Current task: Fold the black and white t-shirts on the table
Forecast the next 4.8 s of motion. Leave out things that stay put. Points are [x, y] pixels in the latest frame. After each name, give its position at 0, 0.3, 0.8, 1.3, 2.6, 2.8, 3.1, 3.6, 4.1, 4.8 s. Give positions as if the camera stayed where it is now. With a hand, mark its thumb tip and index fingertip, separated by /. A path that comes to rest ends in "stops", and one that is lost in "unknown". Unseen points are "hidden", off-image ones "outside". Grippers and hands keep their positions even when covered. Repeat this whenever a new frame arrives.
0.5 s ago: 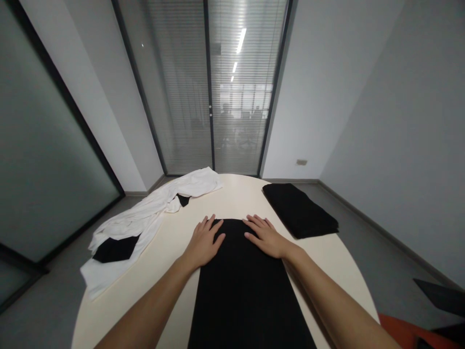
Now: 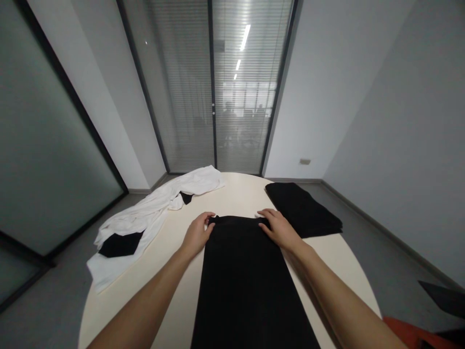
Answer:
black folded garment: [247, 274] [247, 272] [252, 241] [249, 223] [249, 222] [250, 222] [246, 242] [244, 263] [244, 266] [241, 275]
left hand: [212, 223]/[214, 215] [212, 221]/[211, 209] [225, 240]/[227, 226] [218, 234]/[220, 234] [223, 256]/[231, 254] [222, 250]/[227, 251] [221, 253]/[219, 258] [220, 234]/[223, 225] [213, 227]/[217, 225] [209, 226]/[208, 211]
right hand: [260, 223]/[256, 215] [240, 262]/[235, 241] [249, 232]/[247, 225] [247, 229]/[246, 217] [247, 267]/[241, 244] [250, 262]/[242, 251] [245, 284]/[238, 283] [243, 241]/[237, 228] [256, 227]/[255, 216] [257, 225]/[258, 213]

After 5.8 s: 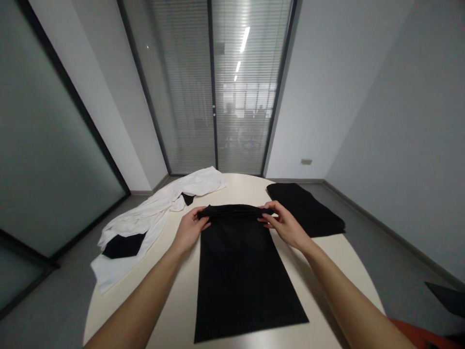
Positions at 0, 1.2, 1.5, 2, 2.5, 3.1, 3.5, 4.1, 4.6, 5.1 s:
black folded garment: [243, 264] [238, 252] [238, 255] [237, 244] [237, 248] [235, 248] [235, 248] [239, 251] [240, 236] [241, 237]
left hand: [211, 216]/[209, 209] [211, 258]/[213, 248] [210, 281]/[215, 268] [214, 232]/[218, 228] [209, 230]/[212, 224] [210, 230]/[211, 225] [201, 232]/[208, 227] [203, 236]/[209, 229] [205, 227]/[209, 221] [204, 228]/[208, 224]
right hand: [263, 213]/[264, 210] [274, 257]/[272, 251] [276, 265]/[270, 257] [260, 240]/[251, 224] [260, 236]/[252, 218] [236, 272]/[226, 255] [241, 255]/[234, 256] [236, 273]/[229, 257] [237, 255]/[230, 245] [239, 245]/[235, 242]

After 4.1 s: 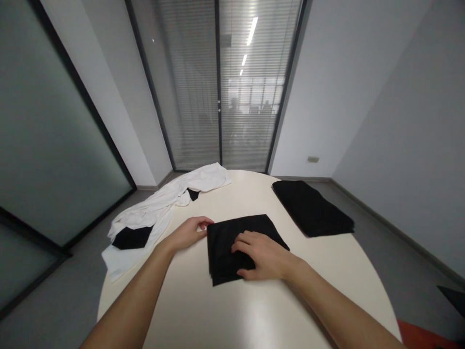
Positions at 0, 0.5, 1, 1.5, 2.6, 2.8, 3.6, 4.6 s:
black folded garment: [244, 247] [245, 233] [246, 234] [246, 235] [259, 254] [261, 255] [260, 245] [265, 239]
left hand: [208, 231]/[214, 225] [210, 223]/[214, 217] [209, 224]/[213, 220] [223, 225]/[226, 213] [248, 270]/[256, 241] [249, 280]/[256, 242] [267, 290]/[274, 254] [255, 260]/[254, 232]
right hand: [241, 269]/[234, 253] [242, 251]/[235, 242] [244, 242]/[240, 238] [239, 250]/[237, 248] [249, 233]/[241, 222] [252, 228]/[246, 220] [267, 225]/[279, 234] [271, 221]/[271, 212]

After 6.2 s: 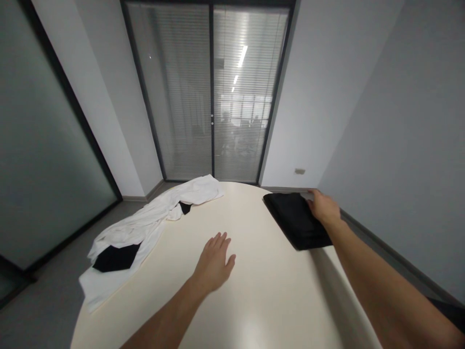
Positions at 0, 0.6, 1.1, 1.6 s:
left hand: [232, 255]/[231, 240] [231, 253]/[231, 239] [180, 224]/[172, 215] [176, 223]/[166, 216]
right hand: [306, 197]/[308, 191] [277, 207]/[279, 203] [256, 228]/[254, 224] [256, 231]/[253, 225]

